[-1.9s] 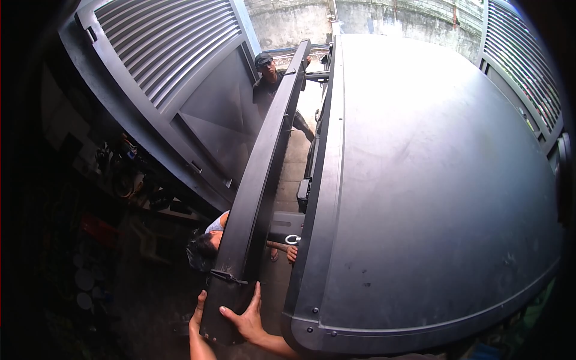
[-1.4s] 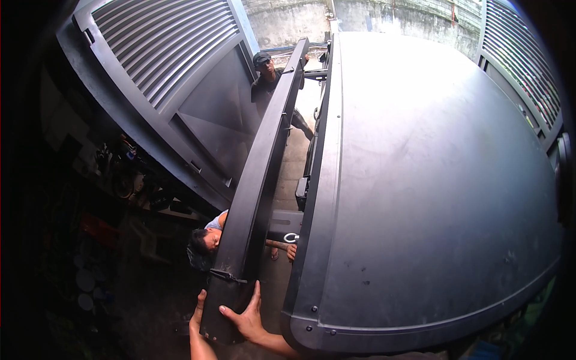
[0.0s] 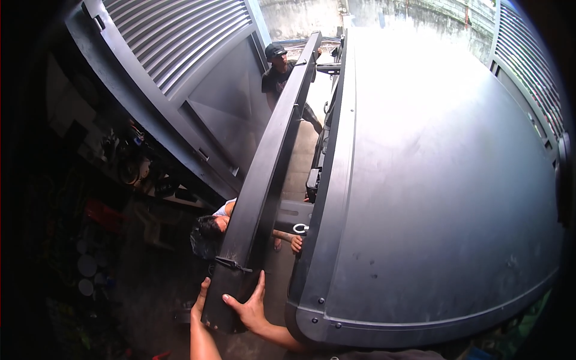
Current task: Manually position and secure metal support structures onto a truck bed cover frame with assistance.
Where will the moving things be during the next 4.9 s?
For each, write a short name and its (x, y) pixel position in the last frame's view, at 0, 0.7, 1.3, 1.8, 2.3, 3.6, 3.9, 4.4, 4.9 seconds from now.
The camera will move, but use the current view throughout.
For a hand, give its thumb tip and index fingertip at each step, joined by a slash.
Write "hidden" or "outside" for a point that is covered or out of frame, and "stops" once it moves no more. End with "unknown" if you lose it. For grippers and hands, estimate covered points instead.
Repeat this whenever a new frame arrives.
long black metal awning case: (264, 176) (264, 175) (263, 175) (264, 173) (265, 174) (261, 182) (261, 182) (259, 188) (252, 193)
left hand: (205, 277)/(225, 282) (205, 276)/(226, 280) (206, 276)/(227, 280) (209, 276)/(227, 281) (207, 280)/(226, 283) (222, 271)/(248, 270) (226, 264)/(252, 262) (217, 265)/(242, 261) (207, 266)/(232, 261)
right hand: (222, 297)/(264, 273) (222, 296)/(265, 271) (224, 296)/(265, 272) (226, 296)/(264, 272) (228, 295)/(264, 272) (261, 331)/(271, 309) unknown

